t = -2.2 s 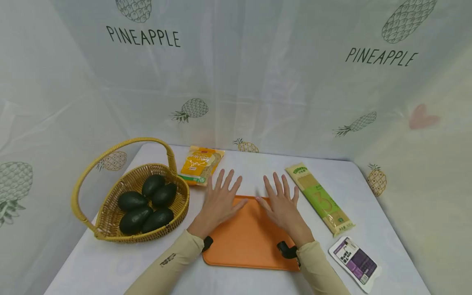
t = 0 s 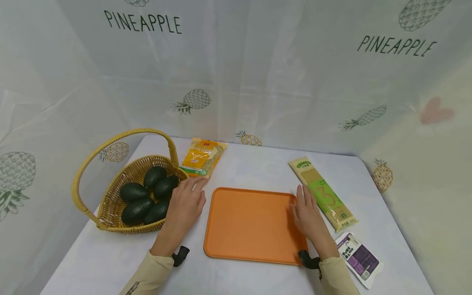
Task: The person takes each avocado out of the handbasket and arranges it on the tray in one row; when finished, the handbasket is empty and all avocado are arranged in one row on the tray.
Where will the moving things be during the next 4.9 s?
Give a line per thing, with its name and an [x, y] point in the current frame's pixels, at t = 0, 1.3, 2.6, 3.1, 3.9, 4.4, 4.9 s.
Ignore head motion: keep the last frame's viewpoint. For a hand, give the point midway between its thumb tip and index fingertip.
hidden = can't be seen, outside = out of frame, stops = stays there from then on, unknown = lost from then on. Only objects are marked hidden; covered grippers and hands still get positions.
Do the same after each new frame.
dark green avocado: [156, 212] [163, 209] [172, 195] [191, 203] [206, 208] [212, 210] [212, 210]
left hand: [204, 189] [168, 209] [173, 190] [192, 198] [208, 205] [216, 207] [217, 206]
right hand: [299, 198] [307, 225] [308, 232] stops

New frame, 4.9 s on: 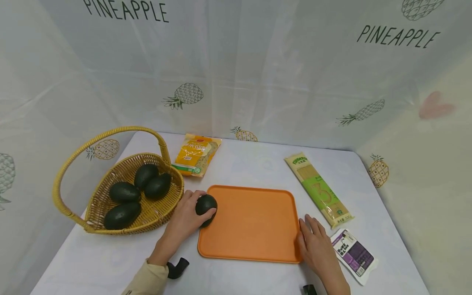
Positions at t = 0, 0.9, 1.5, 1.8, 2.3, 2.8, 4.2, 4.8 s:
dark green avocado: [157, 186] [157, 186] [157, 186] [157, 186] [157, 186] [157, 186] [162, 185] [168, 189]
left hand: [210, 205] [218, 205] [218, 202] [217, 200] [210, 195] [197, 187] [159, 187] [165, 192]

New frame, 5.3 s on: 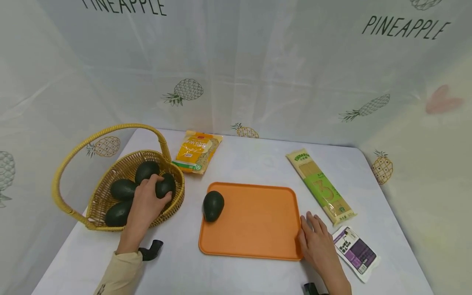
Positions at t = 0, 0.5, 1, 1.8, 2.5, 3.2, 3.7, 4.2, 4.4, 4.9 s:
dark green avocado: [165, 187] [163, 180] [164, 177] [185, 184] [200, 187] [216, 192] [231, 198] [243, 210] [242, 210] [236, 208]
left hand: [164, 188] [161, 181] [163, 178] [186, 187] [202, 192] [218, 195] [235, 204] [250, 216] [249, 216] [242, 214]

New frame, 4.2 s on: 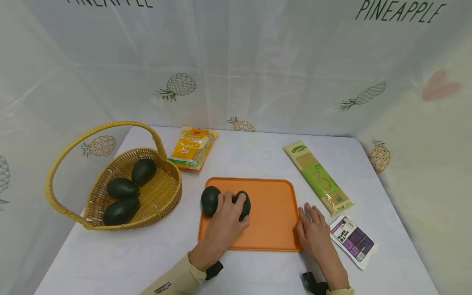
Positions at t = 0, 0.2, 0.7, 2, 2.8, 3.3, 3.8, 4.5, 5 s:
dark green avocado: [240, 205] [239, 205] [233, 203] [232, 203] stops
left hand: [247, 210] [246, 210] [240, 208] [238, 204] [211, 199] [186, 197] [156, 199] [130, 203] [122, 203]

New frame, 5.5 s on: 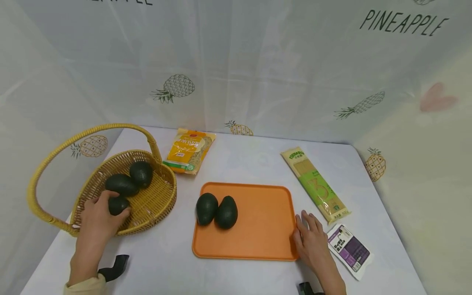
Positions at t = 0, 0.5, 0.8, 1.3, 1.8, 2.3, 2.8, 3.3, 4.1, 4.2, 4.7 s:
dark green avocado: [114, 206] [118, 205] [122, 201] [129, 196] [147, 189] [166, 189] [186, 191] [200, 194] [209, 195] stops
left hand: [117, 205] [121, 205] [126, 204] [133, 201] [150, 198] [168, 199] [187, 201] [203, 204] [212, 207] [212, 208] [215, 204]

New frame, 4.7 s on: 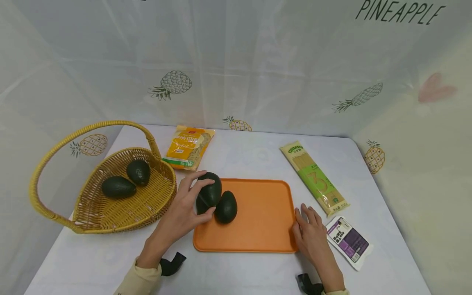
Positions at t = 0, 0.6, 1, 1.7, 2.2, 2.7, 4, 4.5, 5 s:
dark green avocado: [209, 188] [216, 190] [220, 190] [233, 194] [247, 197] [251, 202] [249, 205] stops
left hand: [214, 199] [221, 202] [226, 207] [238, 209] [252, 208] [256, 210] [258, 218] [254, 210] [235, 199]

